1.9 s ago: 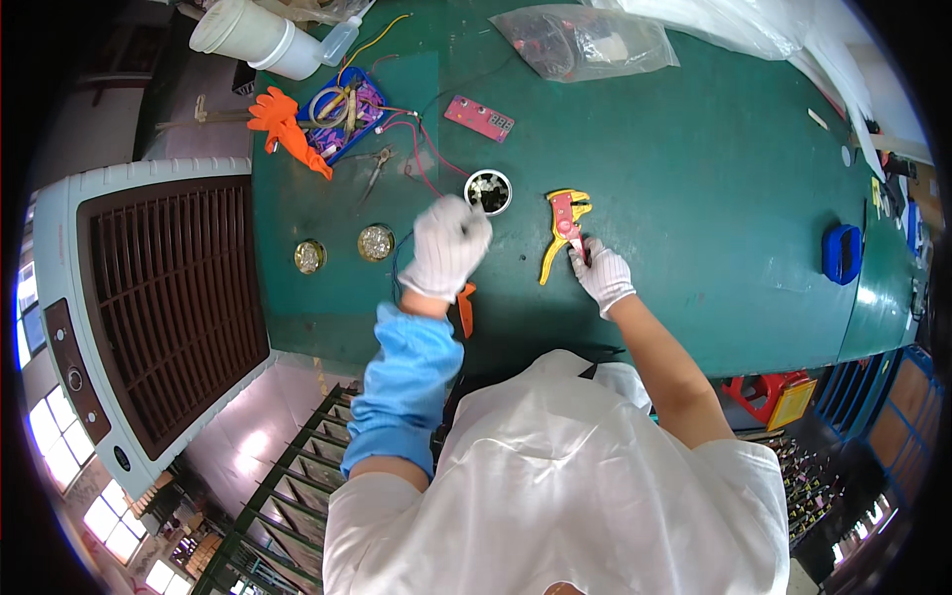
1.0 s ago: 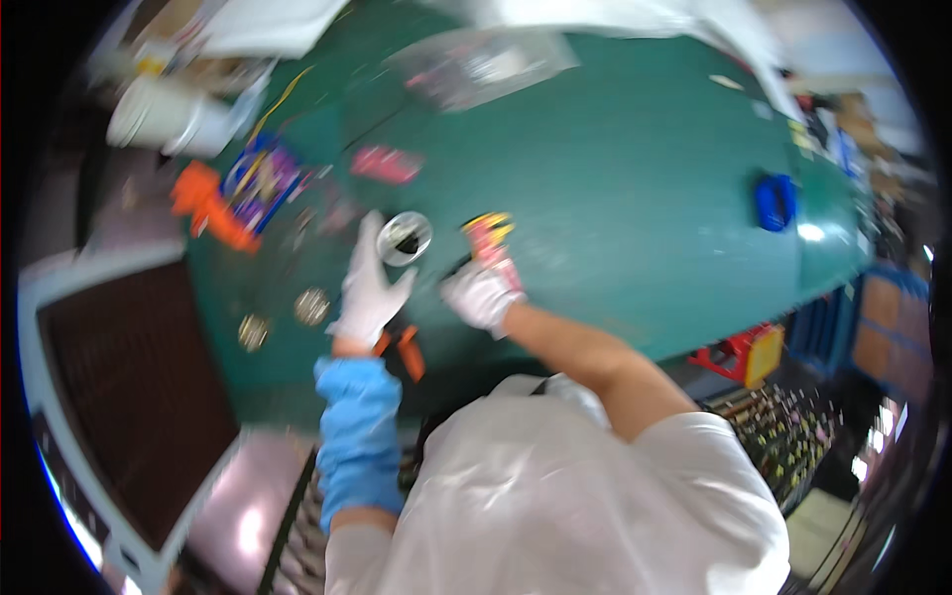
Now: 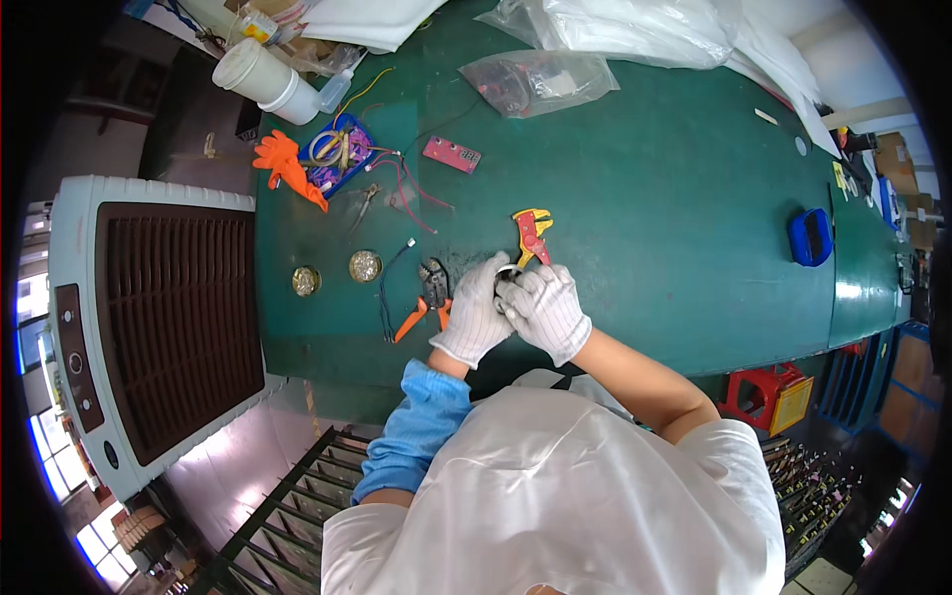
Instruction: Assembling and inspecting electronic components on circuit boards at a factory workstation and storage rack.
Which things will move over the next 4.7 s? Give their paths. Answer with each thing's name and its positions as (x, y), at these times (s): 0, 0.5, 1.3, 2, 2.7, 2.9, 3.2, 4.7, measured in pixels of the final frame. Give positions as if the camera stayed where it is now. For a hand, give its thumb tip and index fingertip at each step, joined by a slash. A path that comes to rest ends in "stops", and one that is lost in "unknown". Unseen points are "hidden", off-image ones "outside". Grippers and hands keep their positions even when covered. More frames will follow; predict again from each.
green cylindrical can: (507, 281) (492, 390) (657, 407) (801, 380) (797, 318) (807, 325) (815, 305) (752, 287)
yellow and red wire stripper: (531, 237) (523, 235) (458, 250) stops
round translucent plastic lid: (800, 146) (800, 146) (800, 146) (800, 146) (800, 146) (800, 146) (798, 151) (754, 281)
left hand: (524, 298)/(507, 262) (513, 395)/(478, 366) (654, 427)/(669, 381) (793, 398)/(802, 364) (796, 317)/(773, 305) (807, 331)/(787, 317) (819, 313)/(797, 297) (761, 297)/(738, 278)
right hand: (511, 306)/(507, 297) (521, 270)/(532, 254) (662, 362)/(636, 359) (773, 368)/(761, 359) (805, 181)/(811, 165) (790, 158)/(797, 139) (788, 155)/(790, 140) (755, 115)/(758, 125)

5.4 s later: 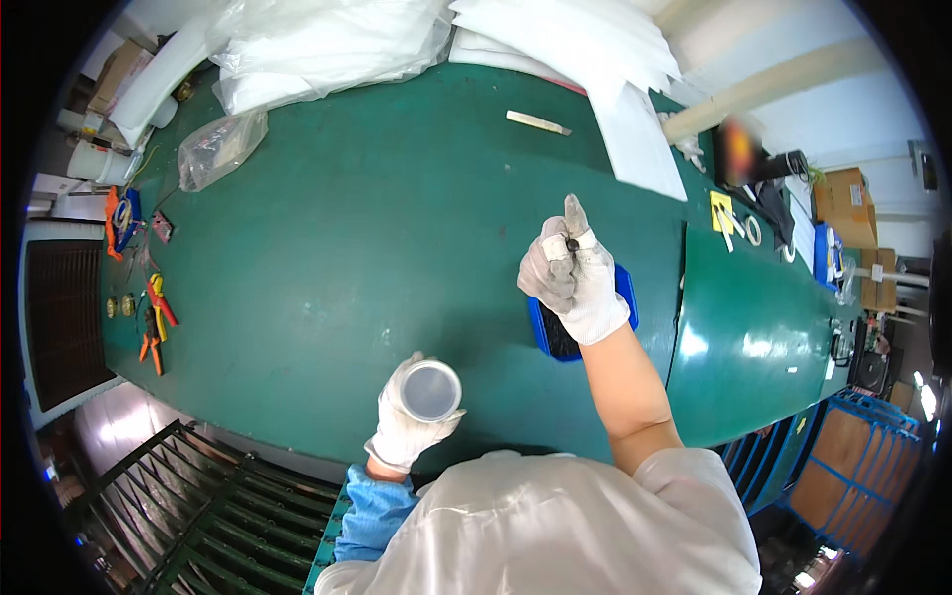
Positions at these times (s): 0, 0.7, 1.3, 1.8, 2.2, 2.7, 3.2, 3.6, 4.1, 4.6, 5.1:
green cylindrical can: (430, 394) (469, 476) (403, 476) (376, 451) (350, 448) (347, 444) (382, 406) (402, 397) (404, 467) (377, 474) (460, 465)
round translucent plastic lid: (430, 391) (473, 487) (395, 487) (369, 457) (333, 459) (329, 454) (372, 409) (393, 398) (397, 472) (365, 482) (456, 480)
cream utility knife: (537, 122) (537, 122) (537, 122) (537, 122) (537, 122) (537, 122) (537, 122) (514, 166) (506, 198) (465, 245) (648, 366)
left hand: (464, 413)/(424, 362) (495, 488)/(473, 455) (435, 483)/(387, 449) (411, 462)/(374, 429) (379, 446)/(334, 416) (375, 453)/(334, 423) (411, 423)/(354, 378) (429, 414)/(375, 368) (425, 480)/(405, 455) (405, 489)/(359, 446) (480, 487)/(447, 428)
right hand: (578, 196)/(573, 268) (659, 411)/(611, 443) (429, 474)/(424, 479) (501, 241)/(493, 248) unknown

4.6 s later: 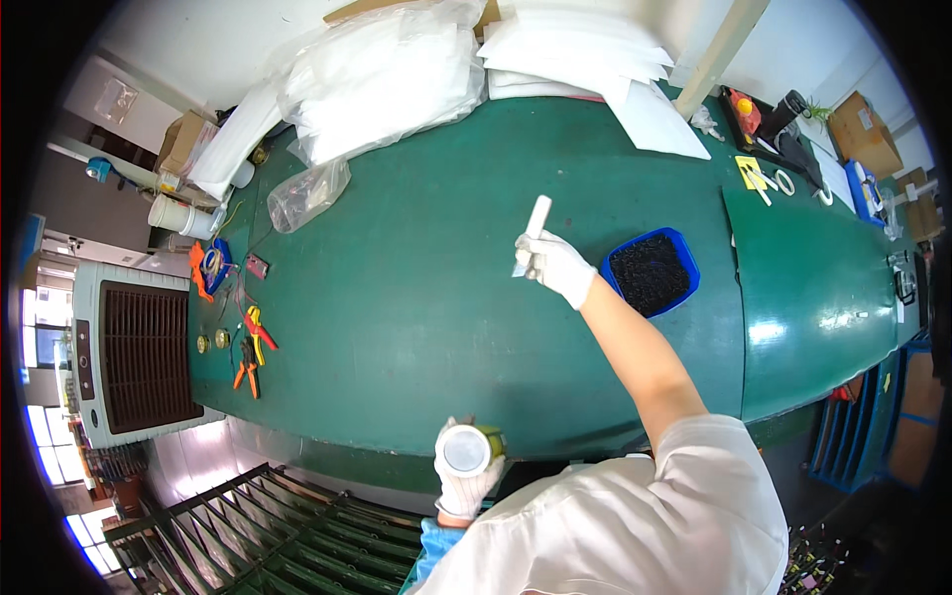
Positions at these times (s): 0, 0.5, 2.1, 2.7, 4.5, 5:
green cylindrical can: (476, 446) (556, 414) (847, 358) (898, 316) hidden hidden
round translucent plastic lid: (464, 449) (542, 415) (849, 354) (903, 319) hidden hidden
cream utility knife: (533, 234) (702, 292) (652, 213) stops
left hand: (504, 458)/(458, 421) (577, 437)/(540, 376) (828, 380)/(829, 344) (825, 289)/(815, 270) (838, 257)/(829, 241) (849, 252)/(834, 238)
right hand: (522, 244)/(518, 245) (719, 302)/(688, 309) (844, 370)/(847, 345) (897, 318)/(905, 308) (863, 215)/(860, 213) (857, 328)/(852, 321)

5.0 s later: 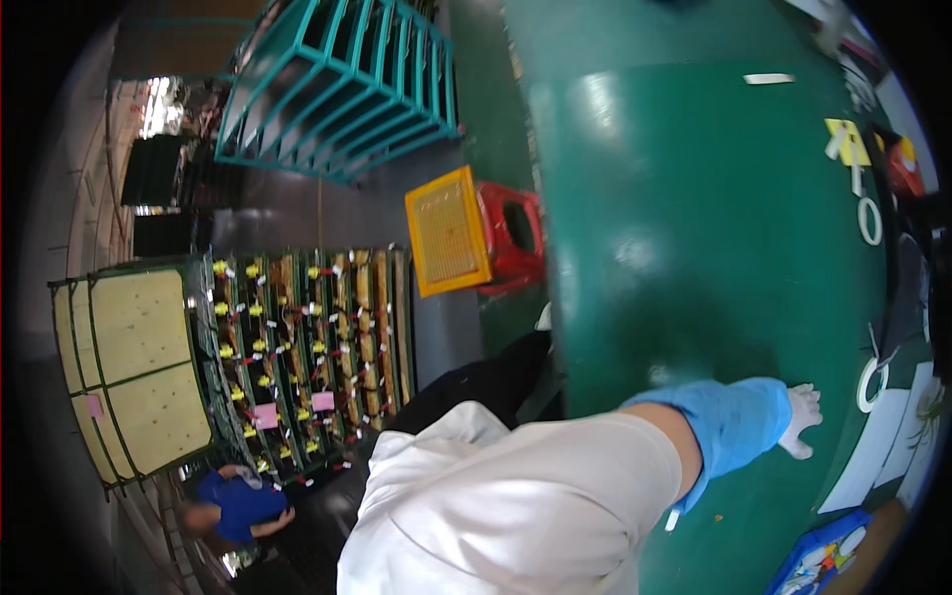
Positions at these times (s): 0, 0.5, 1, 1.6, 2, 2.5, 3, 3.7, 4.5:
green circuit board with cables: hidden hidden (227, 253) (227, 253) (227, 253) (227, 253) (214, 230) (192, 183) (237, 24)
left hand: (799, 463)/(817, 428) (443, 223)/(453, 225) (367, 341)/(373, 337) (353, 301)/(360, 299) (336, 292)/(341, 290) (259, 265)/(238, 262) (173, 240)/(193, 238) (116, 189)/(126, 204) unknown
right hand: (659, 497)/(670, 490) (586, 378)/(602, 365) (478, 338)/(497, 320) (410, 284)/(424, 269) (439, 244)/(450, 232) (463, 185)/(476, 178) (440, 206)/(457, 194) (394, 219)/(402, 205) (375, 170)/(361, 154)

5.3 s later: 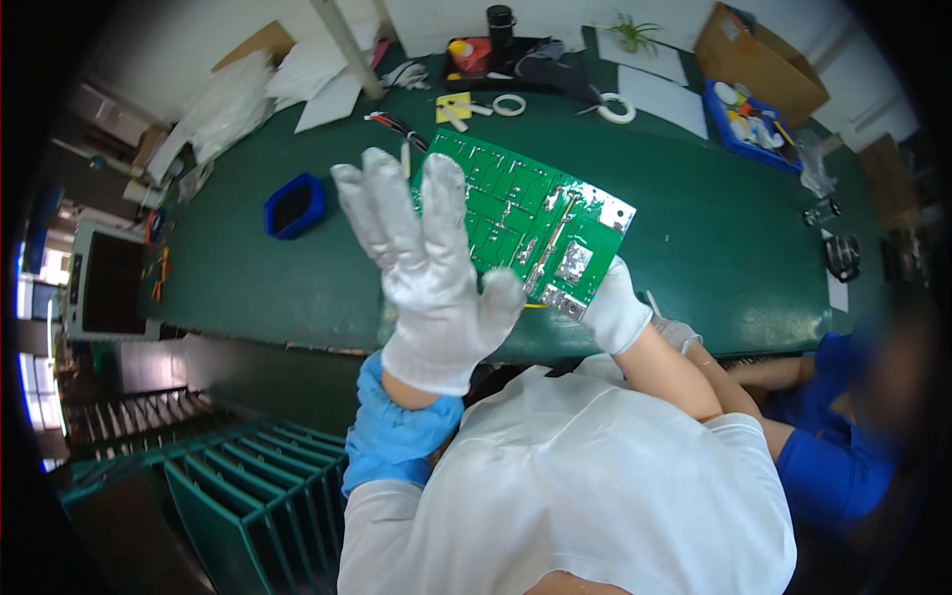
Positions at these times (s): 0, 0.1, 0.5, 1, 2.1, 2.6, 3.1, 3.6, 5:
green circuit board with cables: (521, 220) (528, 220) (552, 232) (633, 280) (662, 299) (663, 308) (665, 301) (678, 309) (691, 310)
left hand: (520, 273)/(431, 161) (533, 319)/(458, 169) (630, 400)/(655, 296) (655, 396)/(669, 282) (529, 293)/(536, 287) (626, 251)/(649, 258) (620, 243)/(646, 252) (642, 252)/(665, 260) (647, 249)/(662, 249)
right hand: (583, 239)/(548, 224) (596, 241)/(562, 223) (637, 272)/(604, 251) (706, 329)/(681, 299) (714, 366)/(704, 339) (710, 382)/(706, 353) (706, 373)/(703, 346) (721, 379)/(716, 352) (729, 390)/(721, 371)

